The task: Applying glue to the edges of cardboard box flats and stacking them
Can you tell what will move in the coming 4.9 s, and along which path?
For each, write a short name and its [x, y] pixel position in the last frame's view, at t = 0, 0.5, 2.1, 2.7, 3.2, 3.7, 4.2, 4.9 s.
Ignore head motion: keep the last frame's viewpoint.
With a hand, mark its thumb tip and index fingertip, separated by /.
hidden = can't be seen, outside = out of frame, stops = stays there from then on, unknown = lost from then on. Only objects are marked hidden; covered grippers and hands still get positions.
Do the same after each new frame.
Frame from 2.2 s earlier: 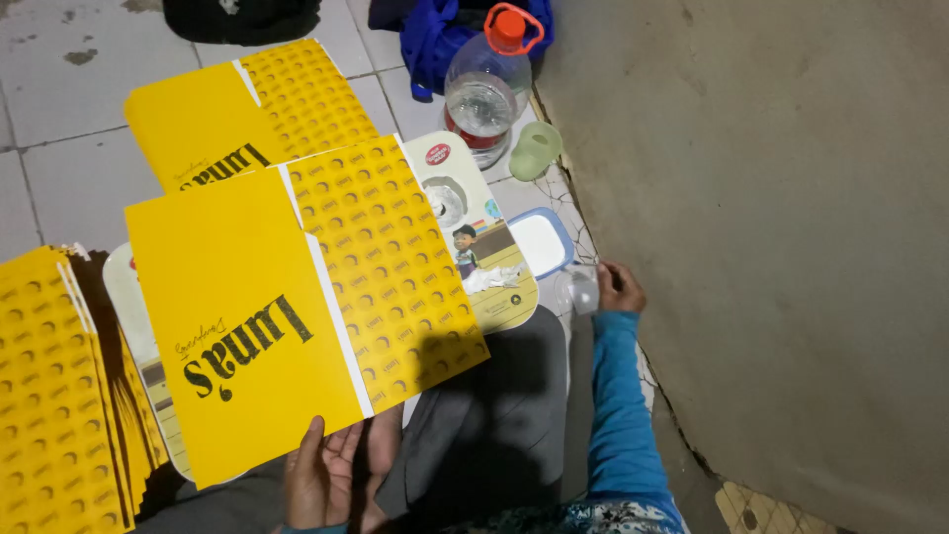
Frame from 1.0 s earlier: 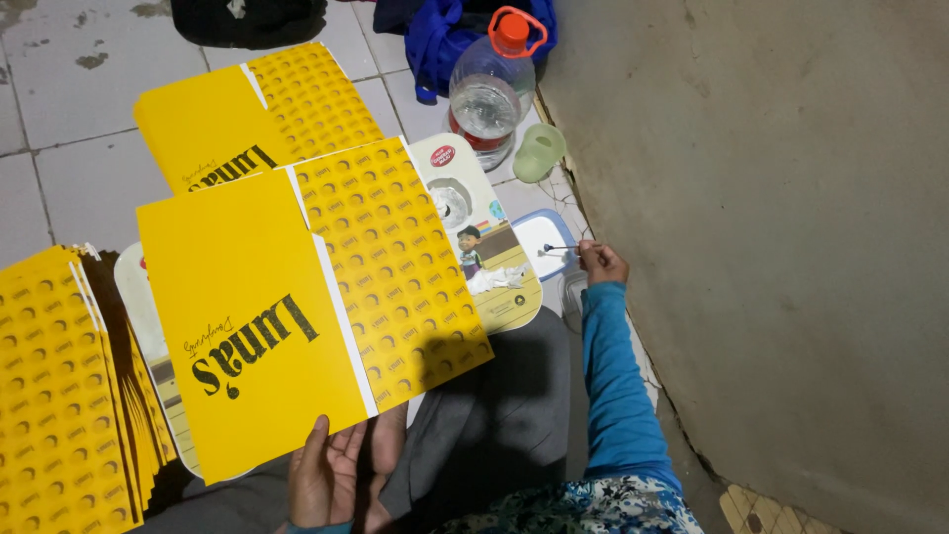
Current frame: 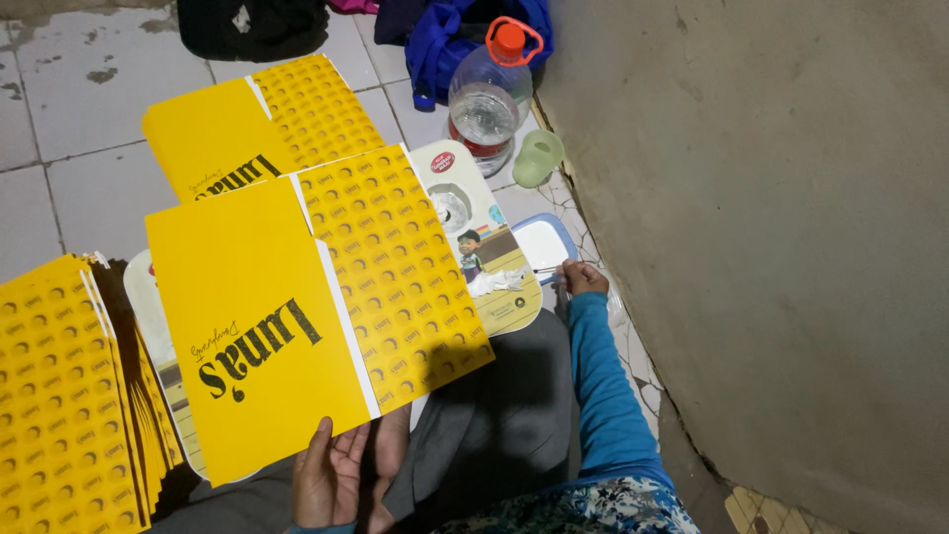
yellow Luna's cardboard box flat: [320, 306] [320, 307] [314, 304] [323, 298] [312, 306] [299, 315] [300, 313] [316, 304]
thin glue applicator stick: [550, 268] [559, 264] [340, 413] [339, 404] [333, 387] [332, 447] [329, 350] [330, 312]
left hand: [326, 423]/[316, 395] [326, 424]/[321, 397] [378, 431]/[378, 411] [394, 423]/[374, 411] [374, 431]/[376, 416] [353, 423]/[369, 442] [355, 422]/[345, 398] [376, 412]/[382, 416]
right hand: [565, 261]/[562, 263] [579, 260]/[572, 266] [362, 402]/[360, 393] [348, 396]/[350, 392] [341, 377]/[344, 372] [345, 443]/[343, 436] [335, 335]/[341, 334] [342, 298]/[345, 294]

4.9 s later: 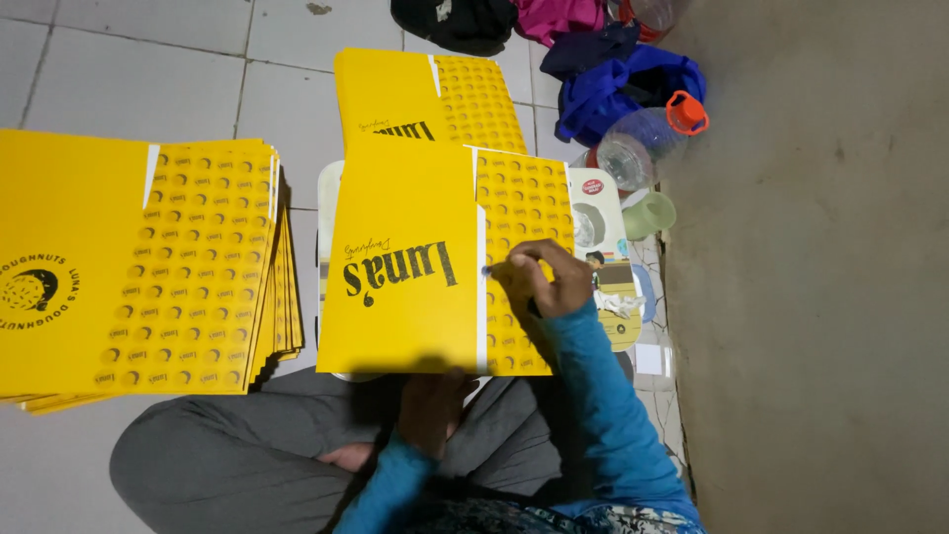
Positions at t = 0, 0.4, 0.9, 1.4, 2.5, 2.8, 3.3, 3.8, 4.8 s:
thin glue applicator stick: [501, 266] [705, 275] [637, 308] [642, 307] [636, 309] [675, 303] [516, 379] [506, 384] [517, 364]
left hand: [464, 372]/[468, 378] [444, 389]/[461, 365] [421, 373]/[411, 333] [419, 373]/[411, 334] [421, 375]/[419, 345] [426, 368]/[426, 348] [457, 354]/[453, 365] [469, 357]/[457, 367] [463, 356]/[459, 358]
right hand: [521, 258]/[517, 256] [738, 281]/[735, 279] [646, 306]/[646, 304] [663, 308]/[658, 310] [653, 312]/[645, 315] [703, 315]/[699, 316] [553, 413]/[545, 395] [522, 420]/[524, 404] [537, 404]/[539, 392]

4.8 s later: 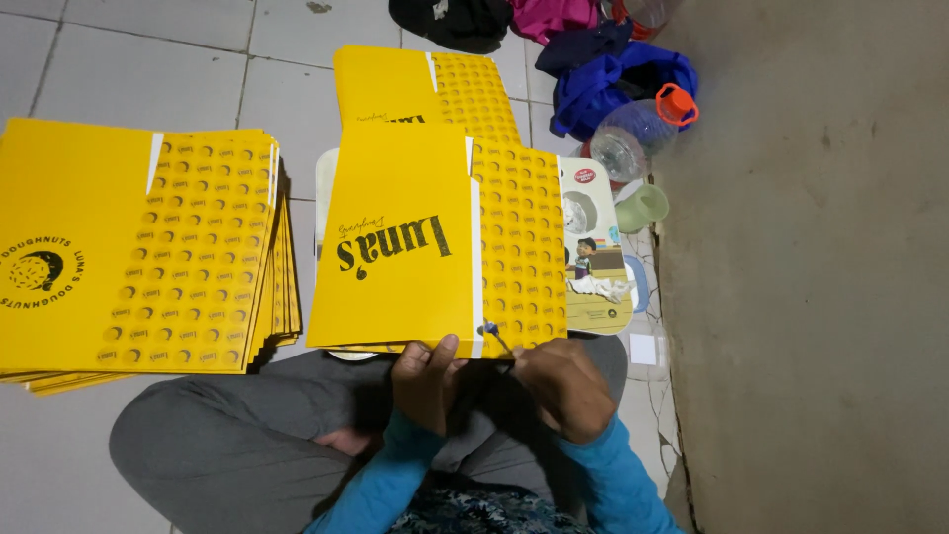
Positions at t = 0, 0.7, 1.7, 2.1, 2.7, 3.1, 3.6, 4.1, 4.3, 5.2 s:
yellow Luna's cardboard box flat: [446, 243] [447, 244] [446, 249] [444, 255] [441, 257] [441, 260] [441, 258] [441, 264] [442, 264] [438, 252]
thin glue applicator stick: [501, 341] [498, 342] [498, 361] [485, 323] [478, 324] [477, 253] [472, 270] [499, 226] [633, 228] [628, 293]
left hand: [452, 340]/[449, 343] [453, 340]/[450, 345] [460, 356]/[467, 361] [454, 371]/[456, 364] [446, 366]/[451, 352] [438, 366]/[443, 358] [435, 366]/[434, 355] [425, 376]/[425, 367] [405, 389]/[402, 371] [409, 356]/[399, 322]
right hand: [521, 380]/[522, 367] [517, 383]/[517, 368] [529, 374]/[521, 372] [501, 323]/[497, 319] [493, 318]/[486, 314] [490, 239]/[488, 239] [483, 265]/[474, 267] [527, 214]/[522, 209] [669, 222]/[669, 223] [636, 289]/[638, 289]

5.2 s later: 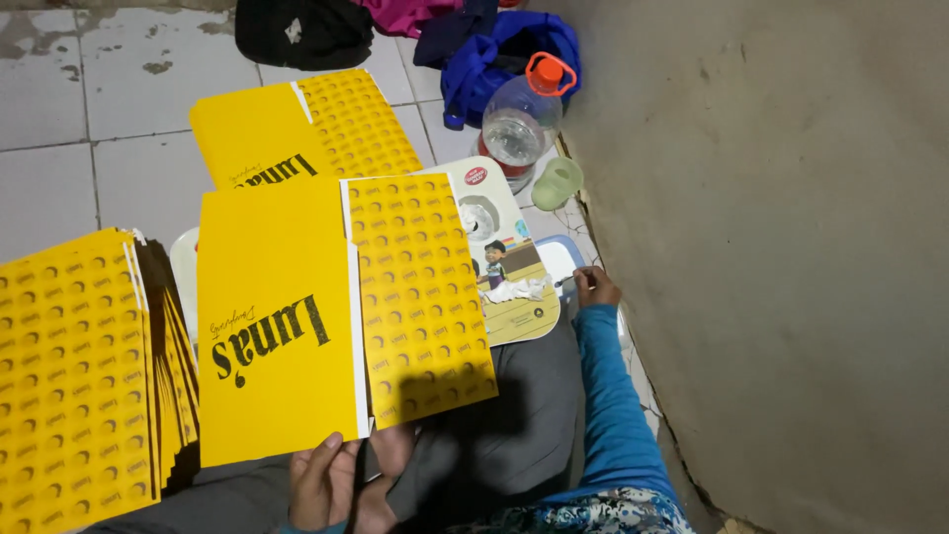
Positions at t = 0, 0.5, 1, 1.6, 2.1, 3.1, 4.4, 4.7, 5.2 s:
thin glue applicator stick: [569, 277] [575, 275] [568, 280] [569, 283] [581, 279] [551, 235] [377, 294] [373, 255] [375, 307]
left hand: [335, 436]/[319, 399] [339, 435]/[318, 397] [340, 432]/[327, 397] [342, 433]/[322, 395] [344, 432]/[328, 396] [331, 442]/[338, 423] [366, 426]/[378, 406] [366, 433]/[369, 420] [356, 429]/[369, 395]
right hand: [576, 271]/[578, 271] [592, 266]/[592, 271] [579, 271]/[580, 278] [581, 276]/[579, 283] [599, 278]/[596, 281] [583, 223]/[581, 233] [397, 274]/[404, 276] [391, 232]/[401, 234] [393, 283]/[400, 287]

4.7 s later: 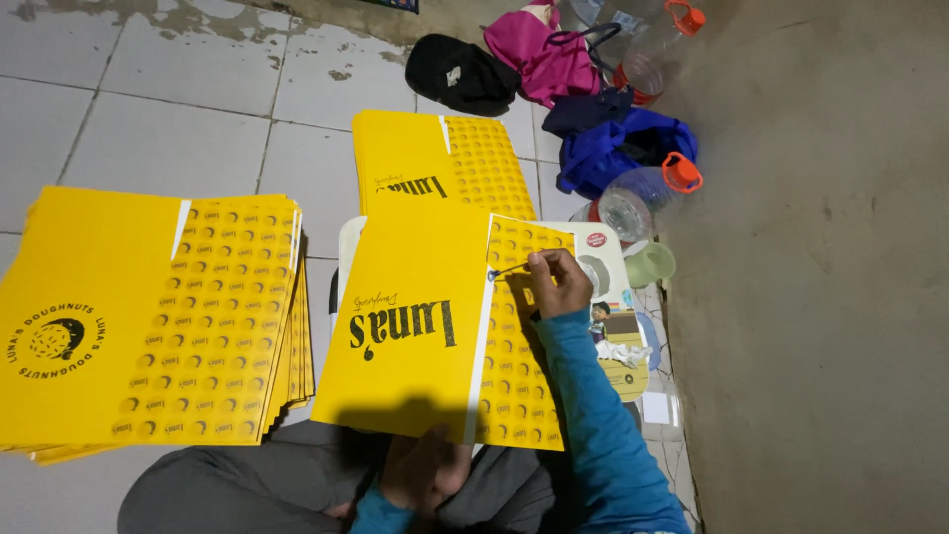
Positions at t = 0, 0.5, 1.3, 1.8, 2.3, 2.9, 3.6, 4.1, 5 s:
thin glue applicator stick: [509, 270] [503, 314] [509, 301] [513, 261] [504, 303] [509, 277] [506, 314] [497, 380] [497, 411]
left hand: [443, 428]/[449, 417] [438, 421]/[456, 394] [442, 426]/[450, 421] [442, 425]/[450, 420] [439, 423]/[450, 411] [440, 423]/[444, 417] [442, 424]/[449, 413] [441, 427]/[443, 406] [445, 432]/[448, 418]
right hand: [534, 256]/[536, 260] [528, 298]/[529, 304] [530, 283]/[530, 289] [535, 244]/[536, 250] [526, 283]/[526, 288] [530, 262]/[527, 270] [528, 300]/[531, 303] [520, 369]/[518, 374] [518, 401]/[510, 407]

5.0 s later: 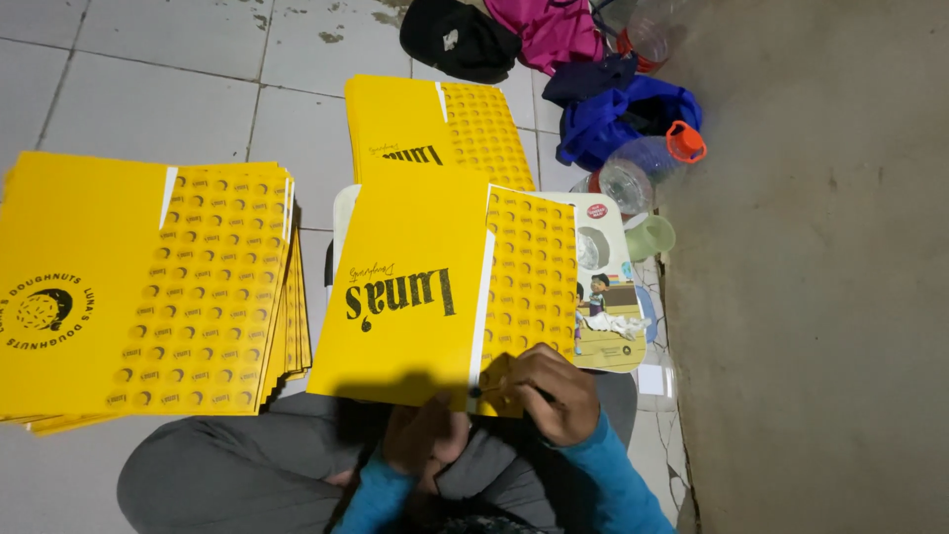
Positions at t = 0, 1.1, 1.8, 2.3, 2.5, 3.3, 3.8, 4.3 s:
thin glue applicator stick: [492, 390] [497, 382] [500, 357] [502, 302] [506, 270] [500, 290] [499, 335] [501, 358]
left hand: [440, 409]/[444, 395] [450, 396]/[452, 377] [450, 396]/[444, 363] [453, 398]/[452, 389] [452, 398]/[453, 395] [452, 401]/[452, 404] [451, 400]/[450, 386] [453, 400]/[451, 380]
right hand: [514, 380]/[506, 386] [517, 381]/[515, 382] [520, 352]/[518, 358] [517, 296]/[519, 299] [512, 270]/[516, 271] [513, 287]/[515, 288] [514, 334]/[514, 339] [516, 371]/[514, 369]

